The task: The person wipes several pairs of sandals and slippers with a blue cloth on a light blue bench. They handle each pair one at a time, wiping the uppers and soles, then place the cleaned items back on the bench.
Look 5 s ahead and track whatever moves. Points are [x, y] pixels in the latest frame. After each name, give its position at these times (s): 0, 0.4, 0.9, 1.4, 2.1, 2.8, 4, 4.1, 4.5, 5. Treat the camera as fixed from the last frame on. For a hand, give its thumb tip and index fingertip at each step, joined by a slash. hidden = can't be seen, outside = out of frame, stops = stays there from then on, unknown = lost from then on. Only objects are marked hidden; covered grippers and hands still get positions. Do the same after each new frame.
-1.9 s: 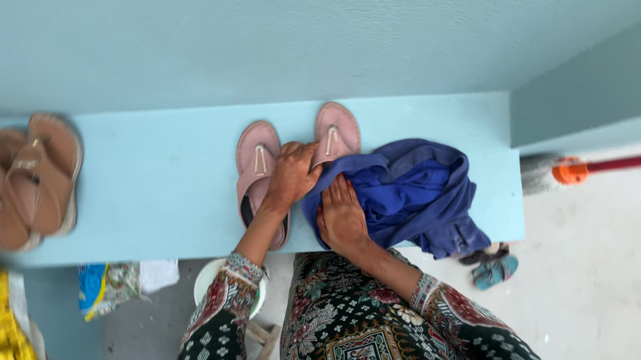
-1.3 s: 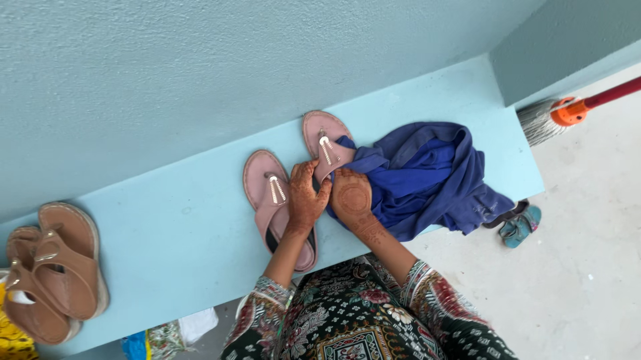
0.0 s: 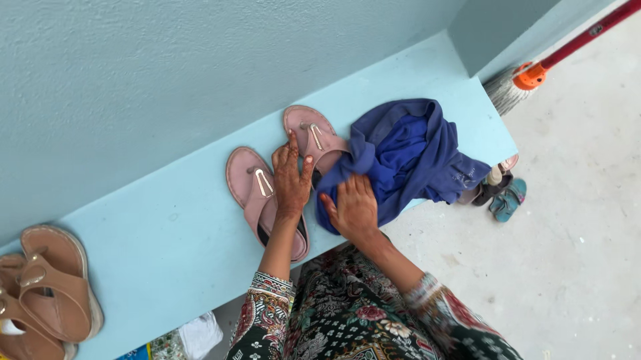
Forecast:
blue cloth: [406, 155] [404, 153] [414, 159] [406, 176] [394, 205] [415, 219] [407, 201] [406, 194] [427, 223] [405, 220]
pink thong sandal: [317, 143] [313, 139] [326, 153] [320, 182] [303, 193] [326, 188] [319, 209] [318, 207] [310, 180] [300, 179]
left hand: [312, 158]/[292, 133] [315, 154]/[298, 131] [317, 148]/[302, 130] [332, 223]/[317, 201] [284, 222]/[306, 202] [334, 192]/[330, 195] [303, 190]/[303, 179] [301, 191]/[302, 178] [310, 185]/[290, 163] [288, 226]/[289, 220]
right hand: [323, 197]/[343, 184] [319, 186]/[326, 168] [367, 229]/[368, 224] [438, 179]/[435, 151] [309, 207]/[307, 182] [433, 174]/[417, 162] [321, 168]/[323, 160] [321, 160]/[324, 153] [356, 236]/[348, 225] [310, 239]/[316, 232]

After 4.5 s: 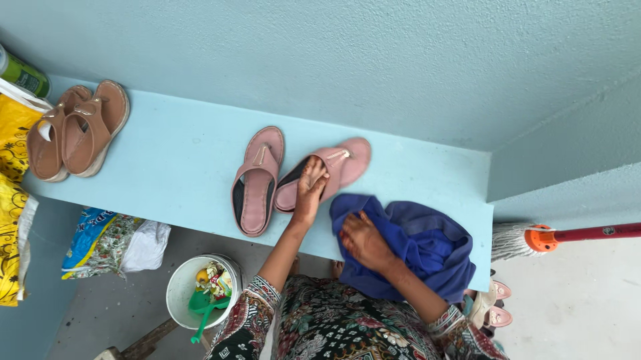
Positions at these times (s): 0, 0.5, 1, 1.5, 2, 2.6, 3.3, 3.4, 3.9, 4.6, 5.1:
blue cloth: [416, 248] [397, 239] [388, 219] [388, 231] [378, 252] [408, 237] [405, 240] [404, 239] [384, 245] [385, 243] [395, 242]
pink thong sandal: [327, 172] [318, 166] [305, 161] [322, 161] [313, 181] [322, 179] [318, 191] [318, 193] [316, 199] [320, 190] [331, 196]
left hand: [325, 176]/[315, 154] [294, 203]/[297, 199] [302, 203]/[305, 194] [297, 202]/[307, 193] [328, 203]/[319, 196] [330, 211]/[323, 203] [326, 177]/[322, 185] [327, 183]/[321, 190] [333, 192]/[324, 196] [327, 185]/[323, 189] [328, 199]/[337, 191]
right hand: [349, 237]/[345, 226] [308, 225]/[316, 222] [312, 170]/[321, 154] [315, 237]/[317, 219] [348, 204]/[348, 196] [346, 195]/[350, 183] [361, 193]/[356, 178] [363, 192]/[356, 178] [353, 185]/[337, 181] [408, 186]/[408, 187] [413, 207]/[404, 203]

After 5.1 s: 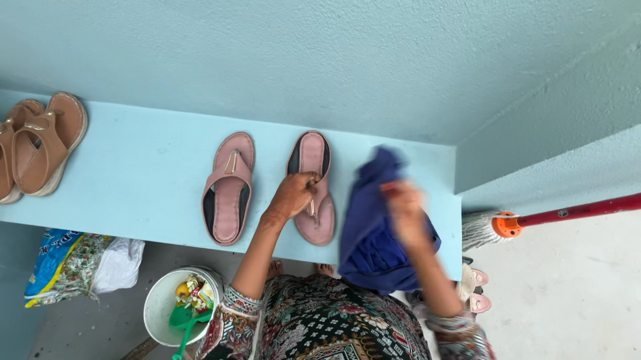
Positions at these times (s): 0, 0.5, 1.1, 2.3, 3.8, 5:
blue cloth: [379, 230] [378, 211] [384, 209] [372, 198] [385, 225] [393, 234]
pink thong sandal: [312, 187] [303, 155] [303, 177] [297, 176] [303, 161] [320, 186]
left hand: [310, 190]/[319, 182] [300, 188]/[302, 172] [300, 193]/[301, 179] [304, 188]/[297, 184] [313, 177]/[306, 175] [302, 188]/[310, 191]
right hand: [395, 194]/[386, 191] [294, 198]/[307, 176] [307, 157]/[323, 143] [317, 144]/[310, 136] [314, 249]/[316, 242] [315, 227]/[316, 222]

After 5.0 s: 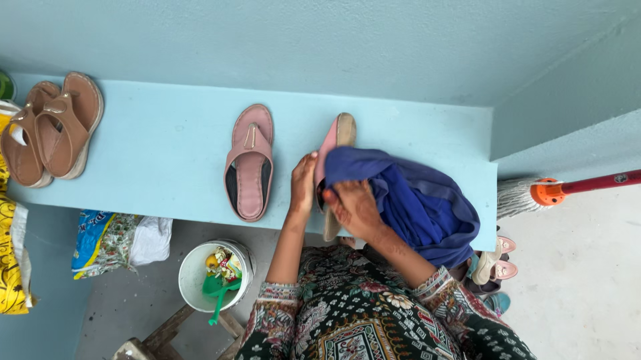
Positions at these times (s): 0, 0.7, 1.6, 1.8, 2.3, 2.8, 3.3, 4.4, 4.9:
blue cloth: [413, 205] [414, 181] [436, 211] [441, 213] [422, 200] [408, 193] [400, 188] [409, 183] [440, 108]
pink thong sandal: [335, 155] [338, 180] [361, 170] [361, 174] [330, 170] [286, 177] [286, 188] [360, 186] [360, 186]
pink thong sandal: [249, 162] [249, 162] [249, 162] [249, 162] [249, 162] [249, 162] [249, 162] [249, 162] [269, 157]
left hand: [316, 157]/[324, 161] [326, 159]/[328, 162] [356, 174]/[355, 152] [382, 190]/[367, 158] [350, 177]/[339, 151] [276, 209]/[257, 193] [281, 225]/[262, 214] [298, 204]/[291, 173] [263, 153]/[265, 143]
right hand: [329, 197]/[330, 192] [335, 138]/[335, 133] [397, 135]/[384, 136] [390, 161]/[373, 149] [348, 176]/[350, 149] [335, 155]/[339, 135] [347, 135]/[338, 135] [465, 124]/[459, 115] [477, 107]/[474, 89]

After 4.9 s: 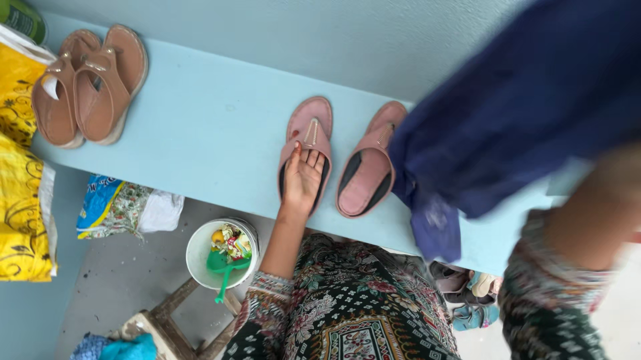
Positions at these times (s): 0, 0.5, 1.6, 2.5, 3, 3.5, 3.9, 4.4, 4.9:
blue cloth: [501, 120] [406, 139] [412, 133] [422, 141] [407, 139] [454, 150] [445, 152] [423, 160] [417, 156]
pink thong sandal: [306, 152] [289, 146] [299, 147] [323, 132] [323, 123] [346, 146] [328, 164] [275, 183] [270, 187]
left hand: [298, 146]/[301, 135] [293, 144]/[309, 136] [279, 142]/[329, 128] [302, 184]/[294, 167] [306, 181]/[298, 165] [371, 148]/[354, 150] [336, 164]/[331, 169] [292, 164]/[290, 174] [288, 162]/[284, 182]
right hand: [547, 123]/[546, 102] [313, 176]/[305, 155] [327, 136]/[337, 108] [307, 143]/[316, 136] [311, 172]/[310, 147] [518, 165]/[508, 157] [476, 162]/[478, 141] [313, 207]/[306, 179] [311, 165]/[294, 151]

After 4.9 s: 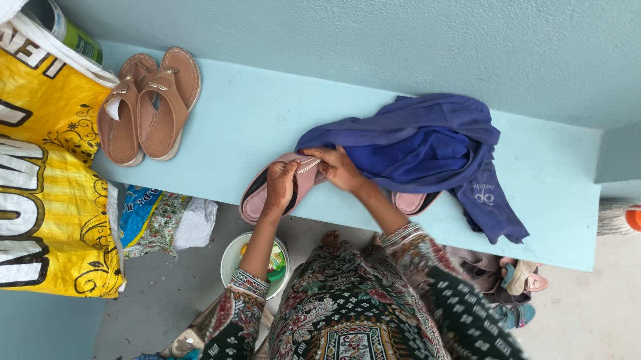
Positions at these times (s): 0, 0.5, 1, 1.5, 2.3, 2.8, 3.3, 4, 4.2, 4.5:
blue cloth: [426, 150] [427, 141] [440, 145] [432, 142] [453, 157] [468, 149] [536, 194] [474, 199] stops
pink thong sandal: [282, 184] [283, 177] [332, 148] [349, 210] [328, 151] [329, 157] [349, 171] [313, 201] stops
left hand: [298, 161]/[294, 180] [316, 193]/[300, 173] [327, 163]/[321, 138] [331, 188]/[333, 168] [311, 156]/[313, 131] [345, 157]/[333, 138] [372, 171]/[360, 163] [410, 283]/[400, 271] [409, 294]/[401, 281] [390, 282]/[386, 271]
right hand: [321, 163]/[304, 149] [333, 168]/[329, 142] [360, 181]/[347, 165] [314, 174]/[320, 132] [346, 201]/[354, 165] [464, 166]/[453, 156] [552, 139]/[553, 118] [340, 208]/[339, 184] [319, 207]/[324, 174] [298, 195]/[302, 160]

